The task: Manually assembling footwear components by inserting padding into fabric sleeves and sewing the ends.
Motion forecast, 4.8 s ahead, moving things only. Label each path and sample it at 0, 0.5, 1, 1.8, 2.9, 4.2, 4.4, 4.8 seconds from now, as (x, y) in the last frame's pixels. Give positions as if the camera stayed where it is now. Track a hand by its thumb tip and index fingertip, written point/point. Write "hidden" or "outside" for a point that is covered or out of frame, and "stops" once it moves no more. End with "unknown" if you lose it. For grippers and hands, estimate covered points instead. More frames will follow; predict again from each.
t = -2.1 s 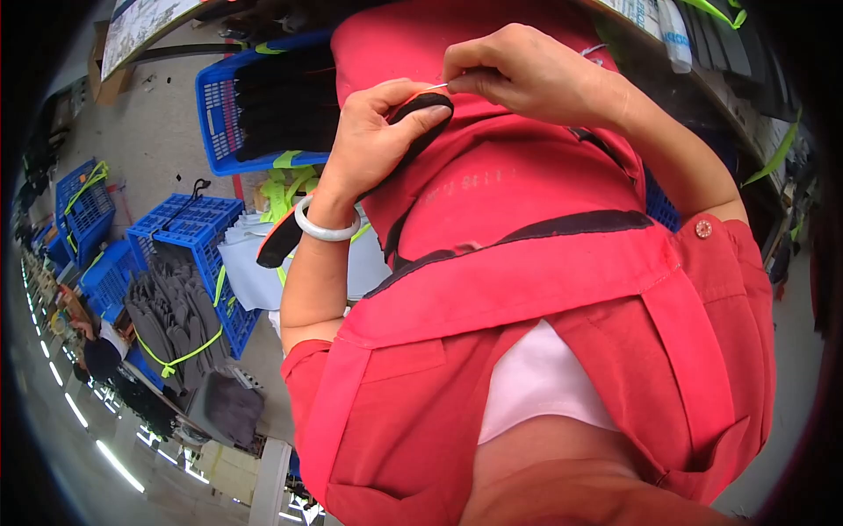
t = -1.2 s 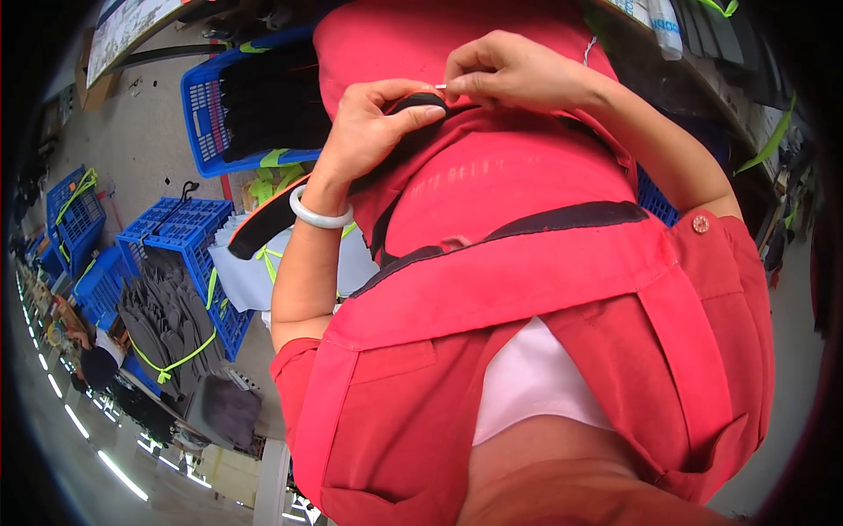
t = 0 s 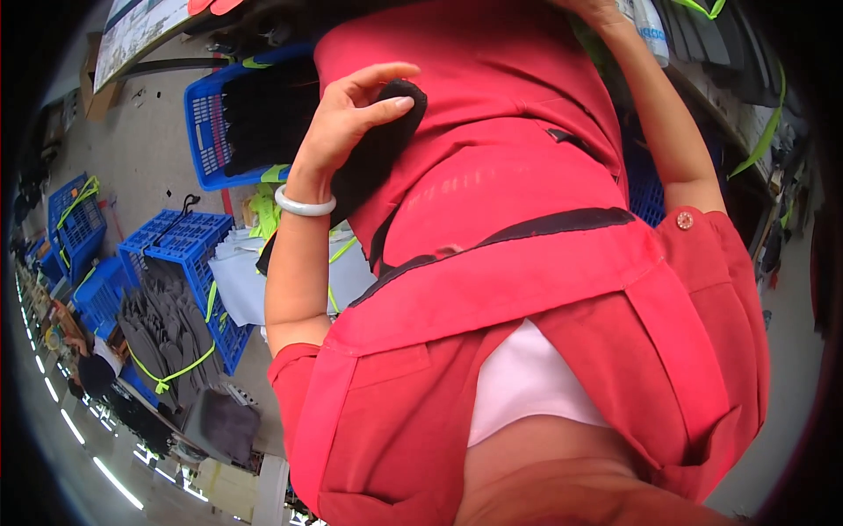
black padded fabric strap: (353, 184) (363, 177) (373, 170) (372, 151) (366, 160) (236, 105) (235, 108) (248, 109)
left hand: (410, 105)/(415, 80) (412, 89)/(413, 65) (421, 96)/(416, 86) (398, 54)/(407, 45) (386, 58)/(390, 51) (326, 124)/(322, 113) (330, 121)/(326, 109) (286, 93)/(295, 80)
right hand: outside (385, 37)/(397, 59) (402, 12)/(410, 49) outside (434, 26)/(422, 27) (336, 123)/(343, 121) (341, 117)/(350, 116) (337, 107)/(354, 107)

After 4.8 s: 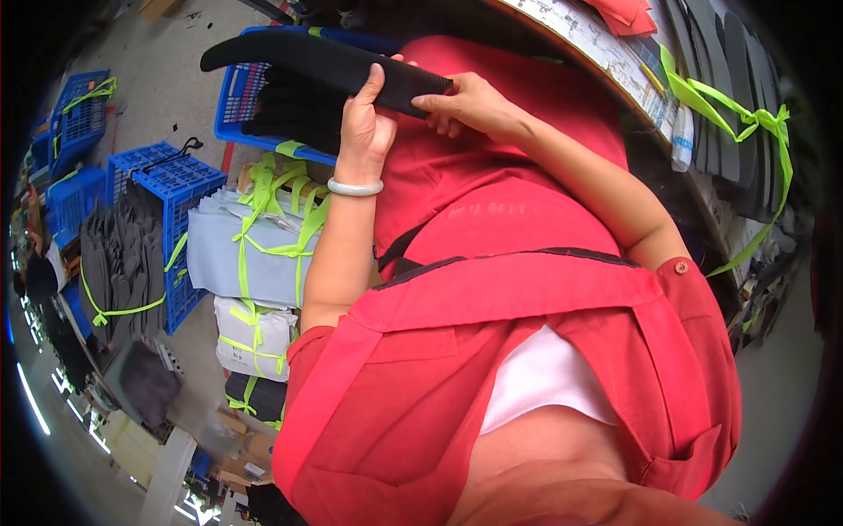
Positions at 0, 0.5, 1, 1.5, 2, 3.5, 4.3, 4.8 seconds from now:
black padded fabric strap: (329, 63) (313, 80) (327, 77) (333, 85) (352, 99) (329, 62) (357, 134) (368, 143)
left hand: (372, 67)/(382, 60) (364, 72)/(382, 63) (378, 73)/(398, 65) (378, 74)/(392, 65) (259, 110)/(269, 102) (426, 108)/(431, 94) (220, 147)/(233, 132) (372, 118)/(375, 117)
right hand: (414, 103)/(424, 111) (443, 65)/(435, 69) (429, 78)/(417, 65) (452, 83)/(443, 89) (461, 85)/(450, 77) (426, 92)/(436, 97) (461, 138)/(471, 144) (404, 84)/(406, 91)

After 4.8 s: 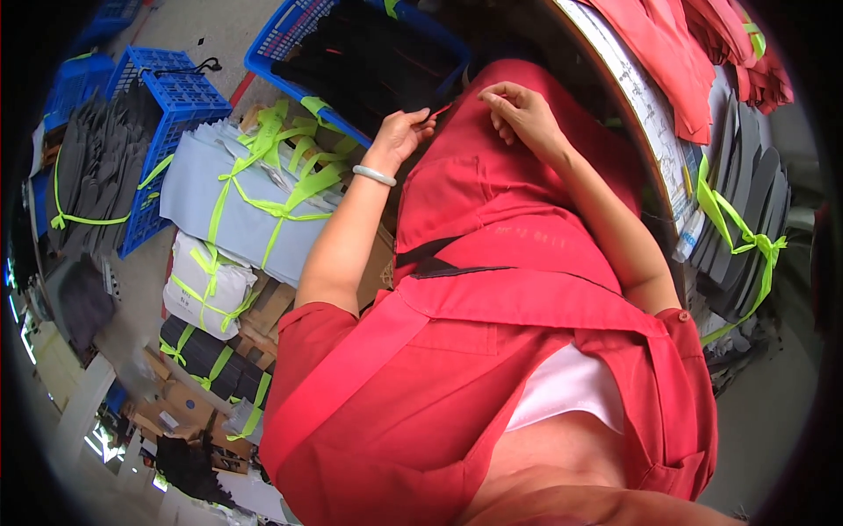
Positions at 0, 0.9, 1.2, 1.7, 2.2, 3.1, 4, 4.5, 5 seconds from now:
left hand: (426, 109)/(427, 109) (416, 155)/(417, 157) (404, 114)/(407, 110) unknown
right hand: (488, 95)/(482, 101) (510, 113)/(506, 108) (656, 104)/(652, 94) (731, 302)/(766, 253) unknown

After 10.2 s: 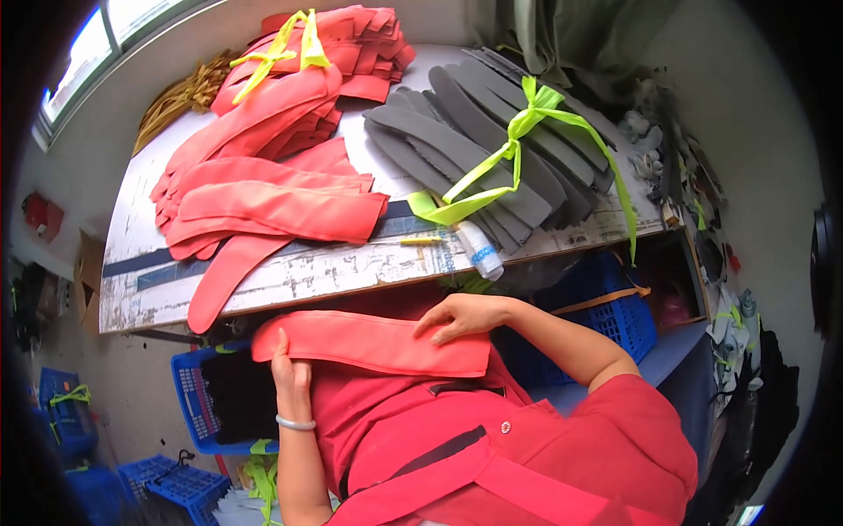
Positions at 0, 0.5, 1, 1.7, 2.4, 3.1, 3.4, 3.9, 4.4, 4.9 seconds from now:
red and black fabric sleeve: (371, 341) (345, 347) (305, 326) (320, 349) (251, 382) (313, 331) (328, 334) (330, 336) (347, 324) (299, 317)
gray foam padding strip: (454, 168) (475, 154) (317, 381) (364, 330) (342, 377) (350, 386) (360, 390) (354, 395) (374, 373) (392, 373)
left hand: (279, 328)/(293, 320) (241, 343)/(255, 331) (233, 324)/(258, 301) (234, 330)/(244, 319) (211, 374)/(226, 340) (230, 381)/(251, 344) (264, 380)/(273, 372) (276, 385)/(283, 379) (276, 395)/(280, 403) (290, 361)/(291, 361)
right hand: (435, 345)/(418, 333) (571, 214)/(560, 192) (500, 411)/(496, 423) (317, 335)/(288, 283) (257, 357)/(262, 339) (260, 378)/(261, 366) (277, 394)/(287, 381) (287, 402)/(289, 390) (307, 356)/(305, 357) (298, 354)/(298, 340)

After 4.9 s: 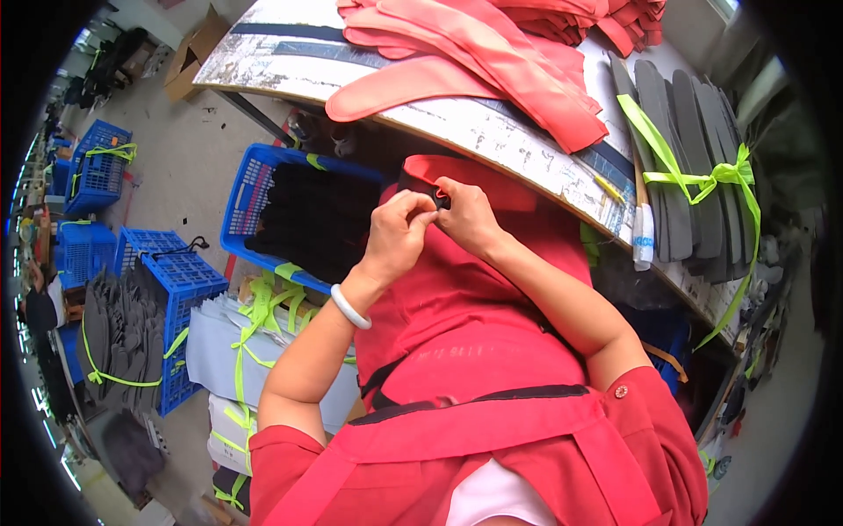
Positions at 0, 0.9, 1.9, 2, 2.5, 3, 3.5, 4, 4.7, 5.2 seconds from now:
red and black fabric sleeve: (461, 175) (385, 201) (366, 183) (366, 185) (349, 176) (361, 173) (363, 174) (359, 176) (368, 168) (367, 181)
gray foam padding strip: (514, 287) (499, 290) (503, 296) (506, 308) (495, 286) (500, 299) (486, 286) (439, 253) (437, 240) (407, 227)
left hand: (428, 210)/(430, 210) (422, 181)/(435, 176) (414, 183)/(418, 178) (408, 188)/(419, 180) (413, 186)/(417, 180) (406, 180)/(424, 179) (411, 184)/(426, 179) (408, 191)/(413, 177) (415, 184)/(420, 174) (407, 192)/(410, 188)
right hand: (433, 208)/(440, 195) (427, 188)/(409, 145) (433, 241)/(425, 226) (450, 264)/(429, 232) (431, 240)/(425, 226) (452, 256)/(428, 226) (437, 242)/(417, 213) (445, 253)/(423, 221) (446, 248)/(424, 214) (420, 243)/(409, 224)

